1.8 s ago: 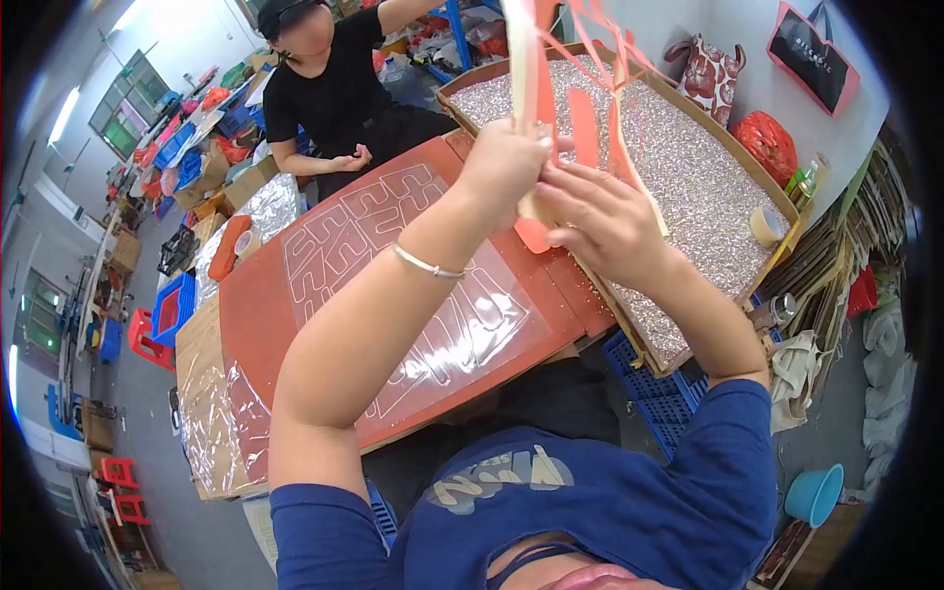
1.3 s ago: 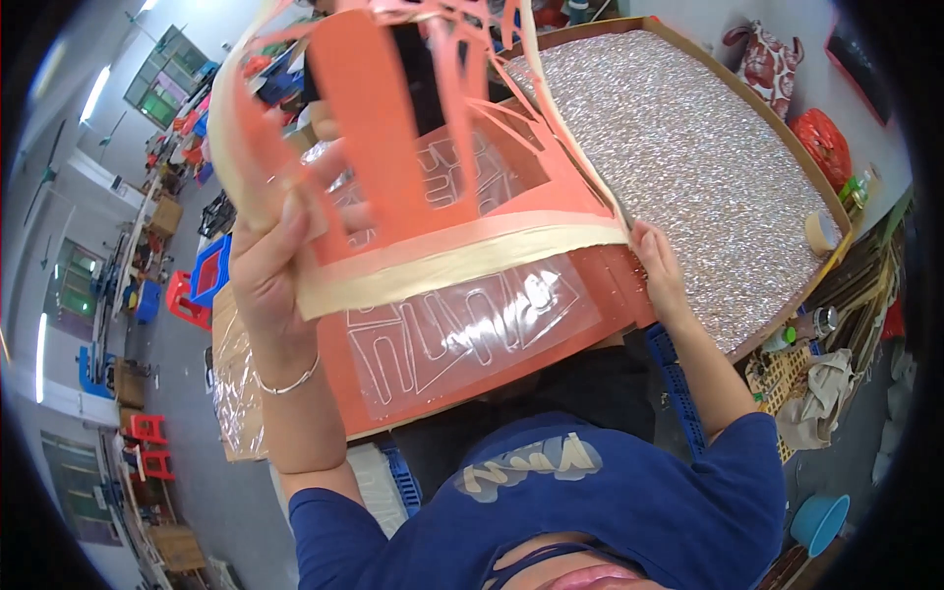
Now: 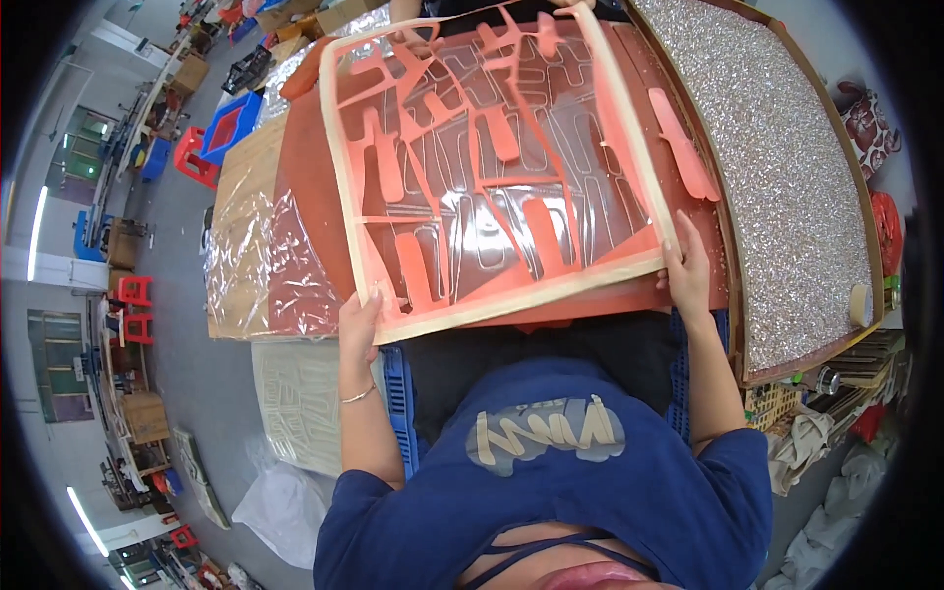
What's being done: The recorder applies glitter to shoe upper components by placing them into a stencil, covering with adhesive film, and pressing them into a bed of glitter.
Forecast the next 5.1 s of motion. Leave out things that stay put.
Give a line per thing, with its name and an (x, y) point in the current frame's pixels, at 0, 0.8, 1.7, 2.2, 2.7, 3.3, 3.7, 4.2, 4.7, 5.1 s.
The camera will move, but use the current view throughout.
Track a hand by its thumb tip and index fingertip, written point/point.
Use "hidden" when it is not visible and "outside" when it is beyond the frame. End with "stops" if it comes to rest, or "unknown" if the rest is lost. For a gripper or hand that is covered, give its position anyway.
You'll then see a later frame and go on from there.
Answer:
orange cut-out stencil with taped border: (494, 162) (499, 180) (513, 185) (516, 191) (527, 189) (521, 188) (519, 192) (503, 194) (510, 195) (521, 194)
left hand: (379, 291)/(382, 283) (367, 277)/(368, 274) (366, 290)/(367, 289) (365, 299)/(365, 298) (341, 297)/(349, 299) (362, 301)/(366, 301) (359, 299)/(364, 303) (368, 298)/(368, 300) (379, 296)/(380, 300) (386, 302)/(385, 306)
right hand: (670, 239)/(667, 219) (685, 262)/(681, 242) (682, 284)/(680, 262) (683, 295)/(682, 272) (703, 291)/(704, 265) (681, 285)/(673, 270) (679, 287)/(670, 272) (683, 286)/(675, 271) (688, 284)/(683, 270) (701, 289)/(695, 275)

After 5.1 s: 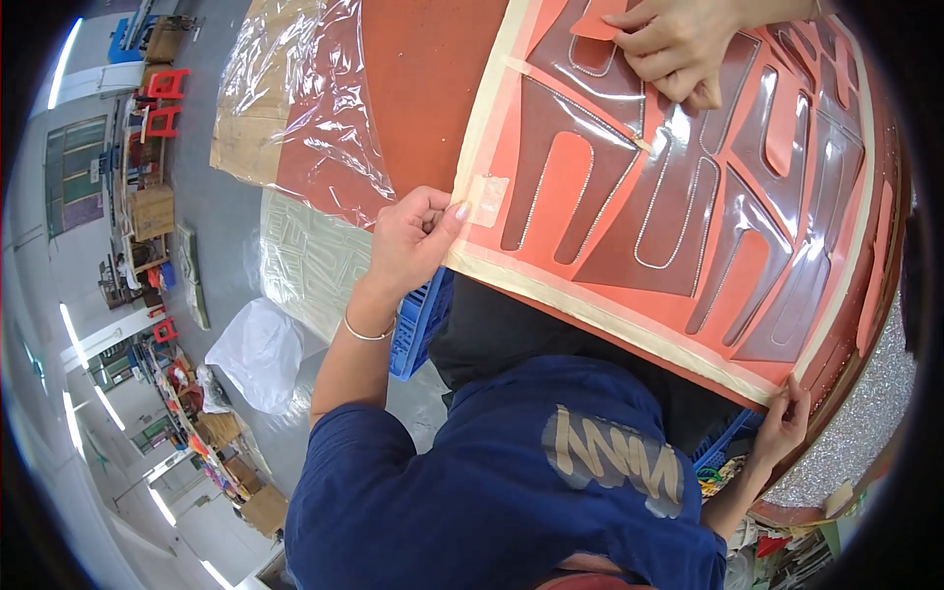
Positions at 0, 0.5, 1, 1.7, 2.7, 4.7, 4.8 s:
orange cut-out stencil with taped border: (715, 162) (712, 190) (706, 158) (710, 120) stops
left hand: (460, 210)/(455, 213) (466, 219)/(457, 218) (491, 262)/(525, 221) (562, 215)/(565, 201) (513, 210)/(479, 122) (655, 375)/(684, 345) (653, 374)/(684, 345)
right hand: (786, 395)/(792, 377) (791, 390)/(798, 372) (782, 392)/(799, 372) (696, 303)/(742, 252) (788, 181)/(788, 169) (688, 188)/(729, 129) (692, 187)/(726, 129)

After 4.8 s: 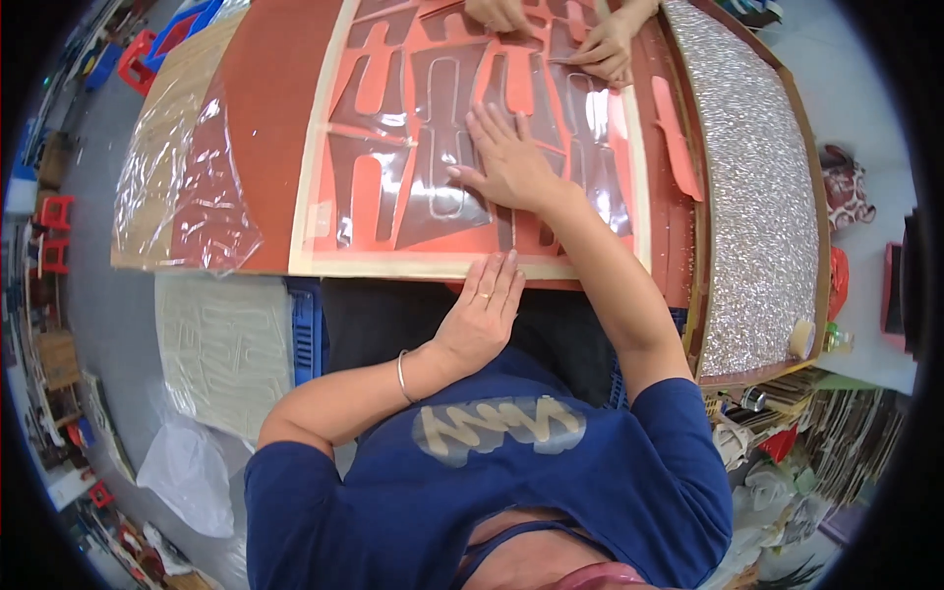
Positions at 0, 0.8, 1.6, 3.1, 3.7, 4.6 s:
long orange insert strip: (674, 140) (667, 144) (607, 160) (589, 154) (588, 155) (587, 147)
left hand: (510, 317)/(518, 275) (564, 267)/(561, 242) (614, 183)/(611, 202) (594, 176)/(585, 194) stops
right hand: (463, 158)/(478, 110) (665, 114)/(678, 110) (597, 92)/(597, 96) (579, 84)/(586, 89) (580, 81)/(584, 86) (609, 205)/(603, 156)

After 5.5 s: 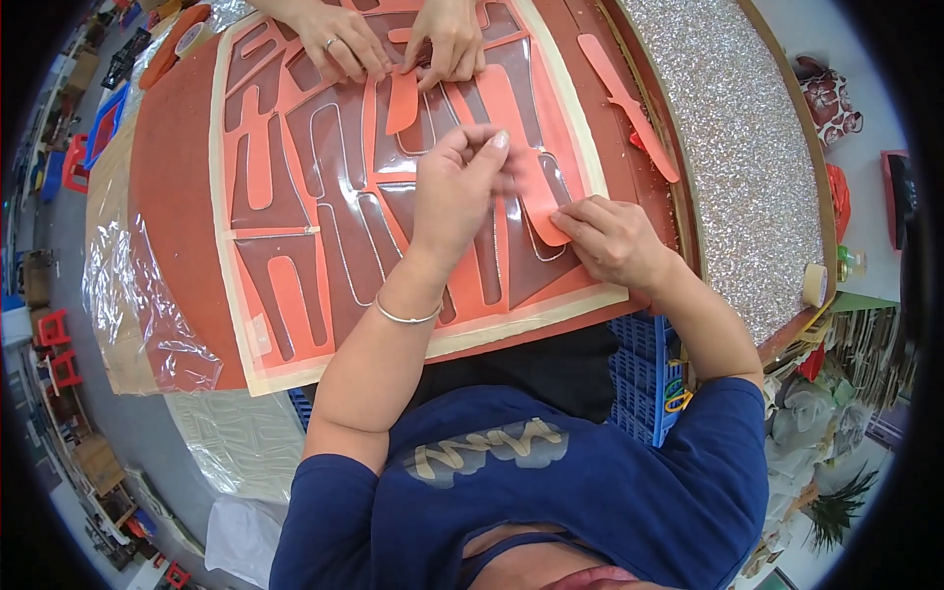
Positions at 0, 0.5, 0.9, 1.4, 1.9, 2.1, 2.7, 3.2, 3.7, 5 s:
long orange insert strip: (628, 106) (628, 106) (628, 106) (628, 106) (616, 93) (633, 112) (370, 185) (352, 202) (351, 203) (344, 196)
left hand: (501, 133)/(513, 137) (501, 163)/(500, 147) (434, 124)/(420, 106) (460, 146)/(456, 136) (496, 158)/(495, 146) (526, 150)/(507, 126) (396, 231)/(425, 238) (375, 258)/(396, 290) (371, 259)/(392, 289) (318, 375)/(314, 377)
right hand: (577, 235)/(562, 217) (573, 261)/(561, 234) (548, 277)/(527, 251) (519, 255)/(508, 217) (583, 64)/(608, 53) (595, 63)/(612, 70) (354, 80)/(364, 82) (346, 96)/(355, 96) (341, 99)/(352, 96) (413, 308)/(376, 285)

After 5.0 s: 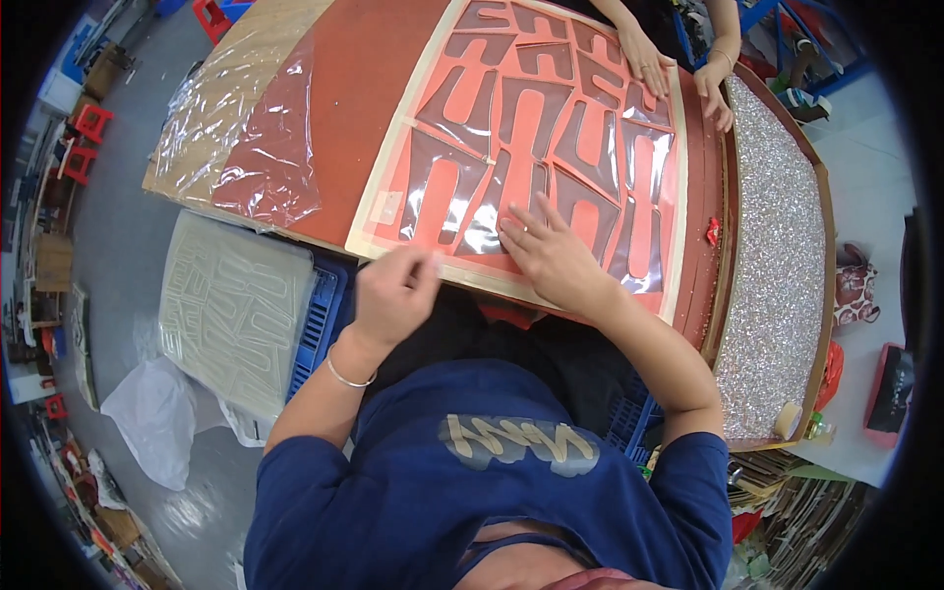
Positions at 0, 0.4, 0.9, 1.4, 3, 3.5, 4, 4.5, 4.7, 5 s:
orange cut-out stencil with taped border: (546, 152) (537, 141) (533, 140) (530, 125) (781, 239) (756, 219) (777, 232) (767, 258) stops
clear adhesive film with outlines: (546, 155) (537, 144) (532, 143) (529, 128) (779, 240) (753, 220) (774, 232) (763, 257) stops
long orange insert strip: (642, 206) (642, 206) (642, 206) (642, 206) (851, 308) (793, 310) (818, 291) (804, 314) stops
long orange insert strip: (521, 165) (521, 165) (521, 165) (521, 165) (783, 260) (756, 243) (783, 234) (763, 262) stops
left hand: (435, 259)/(429, 259) (361, 231)/(330, 205) (382, 221)/(382, 226) (384, 219)/(380, 226) unknown
right hand: (525, 260)/(507, 228) (505, 188)/(518, 143) (596, 168)/(617, 145) (514, 162)/(548, 122) (825, 351)/(825, 339) (789, 341)/(786, 334) (793, 340)/(782, 334) (793, 376)/(800, 388) (790, 398)/(796, 416) (793, 410)/(794, 410)

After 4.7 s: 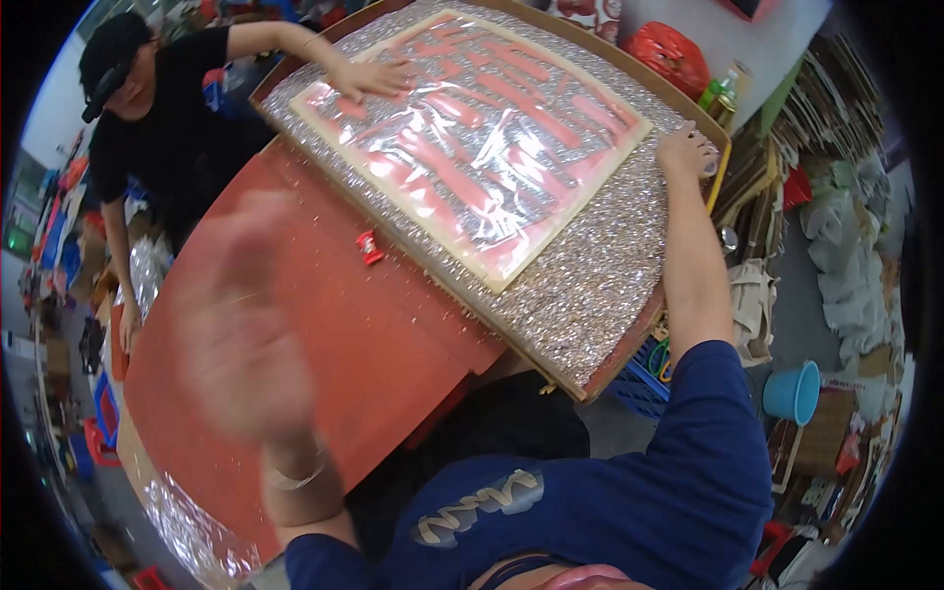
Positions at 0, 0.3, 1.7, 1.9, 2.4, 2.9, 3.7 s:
roll of masking tape: (701, 155) (700, 146) (532, 56) (497, 60) (463, 67) (490, 102) (596, 108)
left hand: (211, 320)/(218, 225) (494, 230)/(474, 181) (503, 260)/(466, 194) (503, 264)/(462, 197) (507, 265)/(463, 196) (503, 258)/(463, 188) (508, 252)/(469, 188)
right hand: (665, 137)/(691, 133) (680, 140)/(682, 136) (519, 73)/(533, 83) (490, 78)/(501, 82) (455, 90)/(468, 94) (478, 134)/(484, 130) (581, 126)/(592, 133)

